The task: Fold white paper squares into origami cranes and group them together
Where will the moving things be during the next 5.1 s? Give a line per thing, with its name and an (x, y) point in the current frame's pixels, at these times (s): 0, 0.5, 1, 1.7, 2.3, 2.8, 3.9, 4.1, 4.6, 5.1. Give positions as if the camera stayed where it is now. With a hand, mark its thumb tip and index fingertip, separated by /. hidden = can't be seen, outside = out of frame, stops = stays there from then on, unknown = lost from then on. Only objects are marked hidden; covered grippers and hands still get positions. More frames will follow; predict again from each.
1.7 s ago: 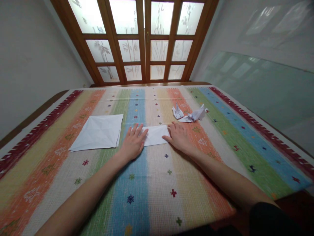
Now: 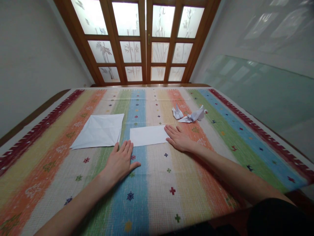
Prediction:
white origami paper sheet: (149, 135) (149, 134) (148, 135) (144, 131) (146, 131) (152, 125) (155, 137) (154, 135) (156, 135) (157, 134)
left hand: (140, 162)/(134, 146) (153, 154)/(148, 145) (152, 147)/(150, 149) (147, 139)/(149, 135) (152, 142)/(156, 137) (152, 129)/(148, 121) (149, 139)/(152, 133) (151, 143)/(152, 132) (153, 143)/(158, 135) (153, 143)/(154, 139)
right hand: (166, 139)/(163, 129) (167, 144)/(166, 143) (160, 153)/(161, 152) (162, 138)/(161, 136) (170, 139)/(169, 135) (166, 146)/(165, 137) (167, 142)/(165, 143) (166, 136)/(167, 140) (170, 134)/(171, 132) (178, 134)/(177, 129)

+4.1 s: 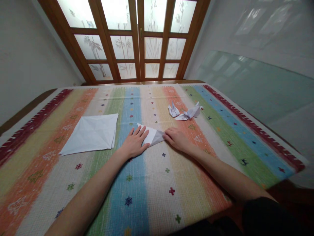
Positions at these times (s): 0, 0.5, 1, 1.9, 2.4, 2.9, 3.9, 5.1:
white origami paper sheet: (152, 135) (153, 134) (154, 134) (157, 129) (154, 132) (158, 133) (154, 135) (154, 139)
left hand: (149, 143)/(149, 132) (151, 143)/(155, 135) (151, 143)/(151, 139) (160, 138)/(150, 119) (161, 142)/(151, 119) (164, 145)/(154, 120) (148, 134)/(148, 123) (155, 146)/(155, 132)
right hand: (163, 135)/(165, 139) (168, 133)/(168, 130) (175, 132)/(175, 127) (156, 131)/(156, 130) (154, 134)/(154, 127) (157, 131)/(158, 124) (160, 135)/(154, 126) (160, 162)/(159, 138)

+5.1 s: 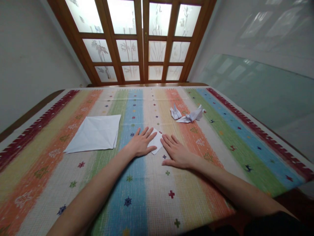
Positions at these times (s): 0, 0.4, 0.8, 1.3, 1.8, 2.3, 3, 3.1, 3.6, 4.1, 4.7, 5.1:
white origami paper sheet: (156, 141) (156, 141) (156, 136) (158, 134) (157, 134) (159, 138) (156, 137) (156, 137) (156, 137) (156, 138) (161, 138) (157, 139)
left hand: (156, 148)/(157, 134) (156, 142)/(156, 130) (154, 148)/(154, 133) (155, 147)/(154, 123) (151, 130)/(153, 126) (157, 150)/(157, 129) (152, 142)/(152, 125) (154, 141)/(153, 124) (151, 147)/(153, 125) (157, 140)/(153, 121) (155, 153)/(156, 145) (155, 139)/(152, 137)
right hand: (161, 164)/(160, 140) (157, 164)/(160, 146) (163, 147)/(160, 141) (168, 141)/(169, 140) (158, 146)/(159, 137) (162, 148)/(158, 145) (159, 151)/(156, 142) (159, 151)/(157, 145) (162, 147)/(160, 140) (159, 149)/(157, 144) (161, 147)/(160, 146) (162, 147)/(163, 148)

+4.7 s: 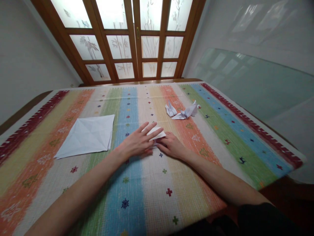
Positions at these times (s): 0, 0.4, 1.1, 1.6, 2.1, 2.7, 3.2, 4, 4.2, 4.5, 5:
white origami paper sheet: (156, 136) (153, 138) (154, 139) (153, 135) (153, 141) (151, 143) (148, 138) (149, 137) (149, 136) (152, 141) (153, 141)
left hand: (151, 152)/(151, 144) (150, 138)/(147, 136) (151, 136)/(158, 123) (150, 130)/(150, 121) (150, 131)/(154, 132) (150, 136)/(150, 134) (144, 142)/(143, 144) (145, 143)/(146, 139) (146, 144)/(146, 142) (145, 139)/(149, 133) (149, 144)/(150, 135)
right hand: (157, 145)/(156, 144) (158, 145)/(159, 147) (159, 142)/(160, 143) (159, 143)/(158, 141) (167, 136)/(160, 135) (163, 141)/(157, 146) (155, 139)/(155, 140) (155, 136)/(155, 130) (156, 133)/(153, 133) (157, 134)/(153, 136) (160, 152)/(153, 152)

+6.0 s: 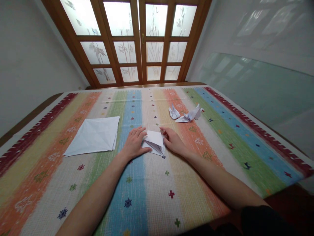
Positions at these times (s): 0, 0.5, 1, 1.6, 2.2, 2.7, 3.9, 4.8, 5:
left hand: (152, 150)/(149, 136) (153, 150)/(151, 144) (154, 147)/(149, 135) (148, 136)/(142, 128) (155, 152)/(154, 138) (151, 147)/(152, 132) (150, 145)/(152, 133) (153, 147)/(151, 138) (153, 152)/(148, 126)
right hand: (165, 138)/(159, 128) (165, 139)/(159, 132) (167, 134)/(164, 134) (160, 142)/(164, 126) (167, 132)/(166, 123) (168, 139)/(165, 135) (164, 137)/(161, 130) (156, 148)/(150, 141) (158, 146)/(151, 135)

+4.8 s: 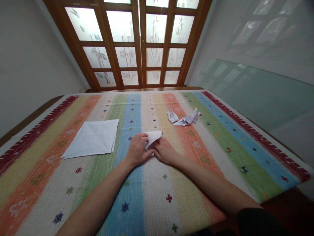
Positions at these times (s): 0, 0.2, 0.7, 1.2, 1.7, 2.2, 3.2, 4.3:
left hand: (152, 150)/(149, 141) (151, 155)/(147, 129) (152, 143)/(146, 128) (149, 143)/(147, 129) (146, 139)/(144, 127) (147, 139)/(151, 133) (152, 147)/(150, 149) (150, 145)/(147, 148)
right hand: (154, 150)/(148, 144) (157, 149)/(149, 138) (161, 151)/(151, 135) (158, 151)/(150, 144) (155, 148)/(150, 146) (162, 139)/(157, 140) (159, 143)/(155, 144) (157, 136)/(157, 137)

